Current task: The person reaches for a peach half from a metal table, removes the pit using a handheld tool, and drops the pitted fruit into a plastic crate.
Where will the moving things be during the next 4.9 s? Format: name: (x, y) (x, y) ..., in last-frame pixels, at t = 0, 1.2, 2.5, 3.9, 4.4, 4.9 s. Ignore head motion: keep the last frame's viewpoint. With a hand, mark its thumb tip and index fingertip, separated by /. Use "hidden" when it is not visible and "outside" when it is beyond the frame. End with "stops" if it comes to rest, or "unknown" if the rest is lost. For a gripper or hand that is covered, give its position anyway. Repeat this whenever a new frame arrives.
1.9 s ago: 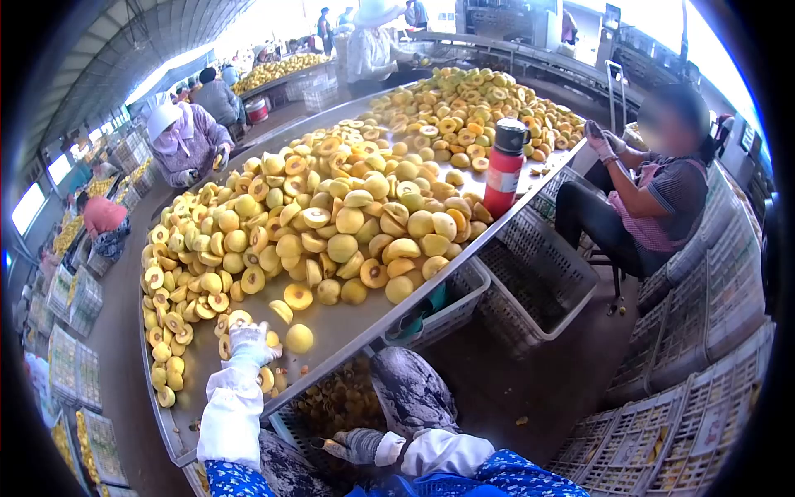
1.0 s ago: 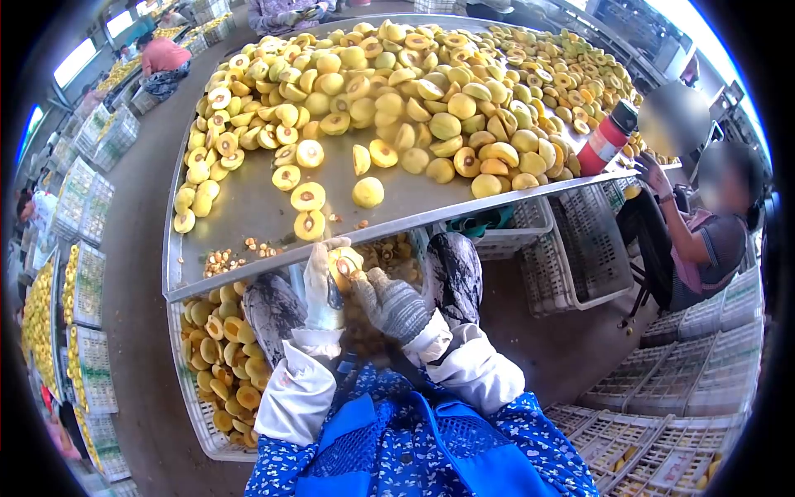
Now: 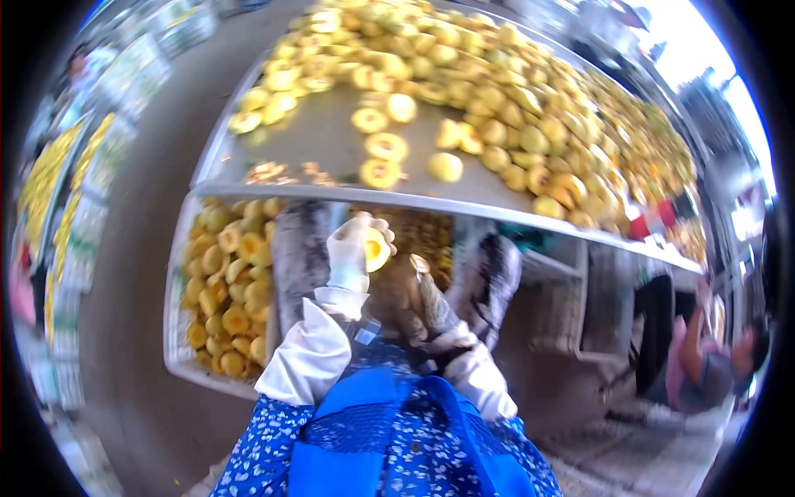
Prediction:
pitting tool with metal loop: (420, 266) (434, 272) (401, 268) (384, 280) (428, 262) (407, 254)
yellow peach half: (386, 147) (431, 140) (400, 252) hidden hidden hidden
yellow peach half: (380, 173) (380, 173) (380, 173) (380, 173) (389, 193) (397, 239)
left hand: (366, 215)/(379, 225) (440, 138)/(430, 125) (373, 224)/(402, 233) (379, 165)/(357, 140) (383, 163)/(410, 174) (370, 210)/(404, 220)
right hand: (426, 280)/(402, 300) (434, 275)/(426, 282) (408, 278)/(401, 265) (386, 282)/(382, 299) (424, 276)/(420, 266) (405, 269)/(410, 259)

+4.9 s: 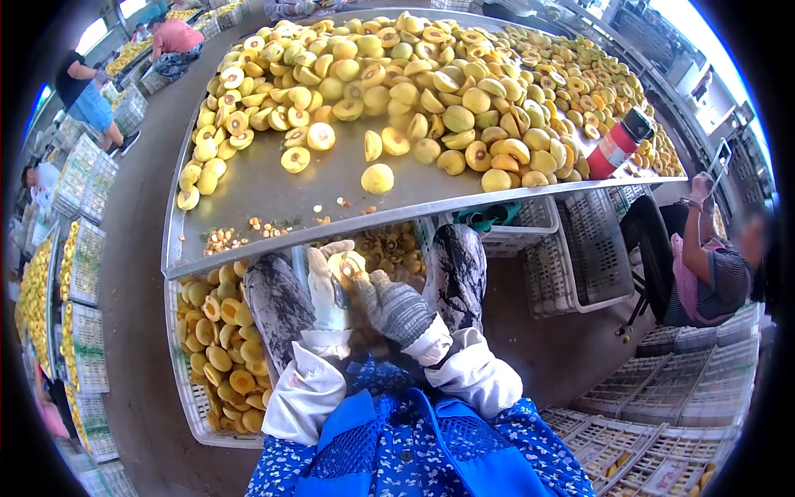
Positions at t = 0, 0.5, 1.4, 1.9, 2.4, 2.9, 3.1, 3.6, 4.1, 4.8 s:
pitting tool with metal loop: (358, 277) (363, 290) (363, 303) (347, 286) (367, 297) (390, 267) (367, 262) (354, 279) (361, 294) (364, 299)
yellow peach half: (347, 266) (350, 277) (330, 289) (284, 318) hidden hidden hidden hidden hidden hidden
yellow peach half: (378, 179) (378, 179) (378, 179) (378, 179) (382, 185) (338, 218) (341, 248) (342, 266) (354, 276) hidden
left hand: (307, 250)/(344, 246) (312, 259)/(349, 259) (305, 266)/(332, 270) (277, 302)/(290, 305) (409, 184)/(390, 163) (316, 192)/(350, 195) (311, 226)/(345, 226) (307, 247)/(341, 252) (329, 249)/(358, 253) (235, 233)/(224, 233)
right hand: (358, 292)/(364, 280) (369, 298)/(371, 294) (373, 318)/(364, 333) (339, 304)/(343, 302) (361, 312)/(363, 303) (391, 272)/(383, 273) (379, 283)/(372, 268) (358, 287)/(372, 290) (382, 289)/(364, 314) (364, 298)/(368, 323)

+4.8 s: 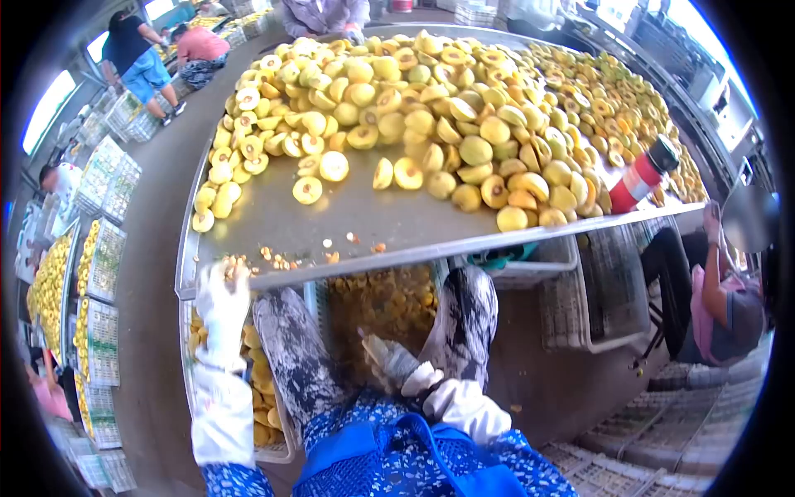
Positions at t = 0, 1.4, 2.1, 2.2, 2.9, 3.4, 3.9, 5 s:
pitting tool with metal loop: (368, 338) (354, 317) (358, 327) (358, 330) (365, 339) (356, 339) (356, 333) (356, 357)
yellow peach half: (311, 165) (341, 303) (348, 313) (350, 317) (351, 325) (350, 322) (347, 322) (349, 336)
left hand: (242, 269)/(231, 268) (309, 292)/(338, 289) (325, 308)/(347, 301) (327, 308)/(347, 305) (334, 314)/(352, 312) (326, 312)/(347, 309) (328, 319)/(346, 311) (321, 312)/(360, 336)
right hand: (368, 337)/(371, 361) (362, 337)/(359, 321) (363, 347)/(360, 335) (361, 350)/(361, 342) (363, 347)/(356, 347) (361, 350)/(350, 352) (358, 341)/(350, 344) (370, 352)/(357, 369)

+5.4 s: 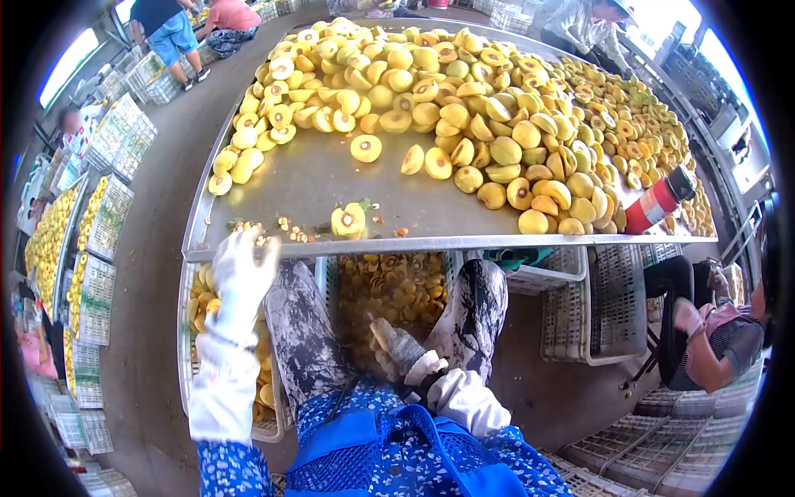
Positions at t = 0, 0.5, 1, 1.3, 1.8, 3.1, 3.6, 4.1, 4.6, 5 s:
pitting tool with metal loop: (375, 324) (402, 311) (403, 280) (401, 295) (403, 319) (379, 341) (394, 314) (380, 313) (410, 294) (386, 285)
yellow peach half: (348, 220) (391, 216) (378, 289) (378, 312) (347, 314) (381, 322) hidden hidden hidden hidden
yellow peach half: (365, 148) (365, 148) (365, 148) (365, 148) (365, 148) (365, 148) (365, 148) (373, 144) (366, 204) (374, 272)
left hand: (275, 242)/(258, 230) (400, 225)/(387, 206) (387, 301)/(390, 280) (386, 320)/(383, 303) (334, 288)/(358, 290) (366, 298)/(385, 310) (284, 309)/(280, 314) (381, 149)/(362, 129) (373, 197)/(366, 184) (360, 256)/(377, 242)
right hand: (380, 322)/(375, 343) (390, 320)/(388, 314) (393, 295)/(398, 279) (386, 316)/(387, 304) (394, 336)/(398, 322) (386, 334)/(376, 361) (397, 315)/(384, 344) (383, 308)/(370, 322) (405, 300)/(393, 300) (388, 313)/(390, 292)

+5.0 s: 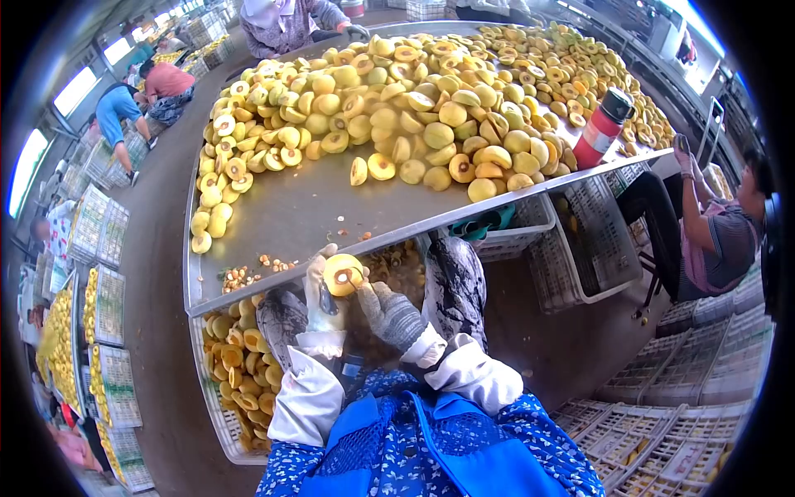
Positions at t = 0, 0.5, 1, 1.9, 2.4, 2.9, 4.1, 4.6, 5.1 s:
pitting tool with metal loop: (359, 283) (369, 292) (370, 296) (360, 328) (414, 278) (427, 313) hidden hidden (429, 296)
yellow peach half: (343, 275) (357, 276) (363, 276) (353, 297) (243, 341) hidden hidden hidden hidden
plastic crate of peach pits and scraps: (379, 280) (379, 280) (379, 280) (379, 280) (363, 305) (382, 304) (386, 318) (386, 304) (387, 278)
left hand: (326, 264)/(337, 249) (338, 262)/(353, 263) (345, 260)/(362, 265) (333, 282)/(358, 283) (224, 332)/(234, 325) (356, 305)/(355, 318) (371, 329)/(363, 340) (352, 272)/(351, 275) (369, 300)/(370, 303)
right hand: (367, 306)/(364, 288) (374, 320)/(371, 291) (367, 327)/(366, 298) (373, 323)/(356, 325) (406, 280)/(404, 286) (417, 326)/(419, 312) (420, 337)/(425, 328) (420, 297)/(422, 287) (424, 312)/(425, 296)

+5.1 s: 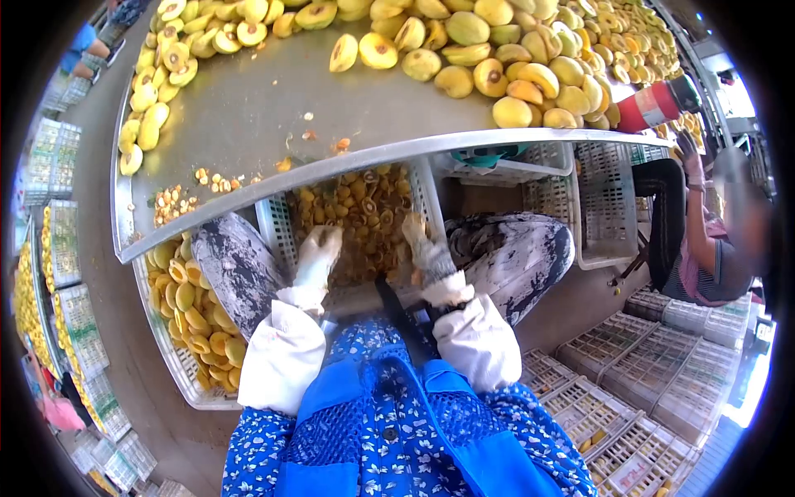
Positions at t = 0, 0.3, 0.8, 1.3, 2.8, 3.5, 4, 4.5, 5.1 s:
pitting tool with metal loop: (414, 224) (443, 219) (481, 195) (363, 214) (359, 237) (353, 256) (357, 272) (355, 275) (330, 286)
yellow peach half: (421, 65) (421, 65) (421, 68) (325, 174) (325, 225) (340, 248) (336, 264) (340, 251) (319, 258)
left hand: (340, 231)/(340, 233) (396, 99)/(394, 94) (434, 77)/(435, 50) (297, 154)/(329, 141) (299, 209)/(325, 194) (330, 228)/(350, 225) (334, 237)/(344, 228) (314, 220)/(333, 228) (278, 234)/(312, 235)
right hand: (405, 243)/(408, 221) (438, 233)/(424, 240) (493, 205)/(464, 216) (372, 246)/(369, 224) (359, 254)/(376, 247) (357, 277)/(378, 266) (357, 289)/(376, 275) (346, 299)/(352, 276) (332, 311)/(331, 293)

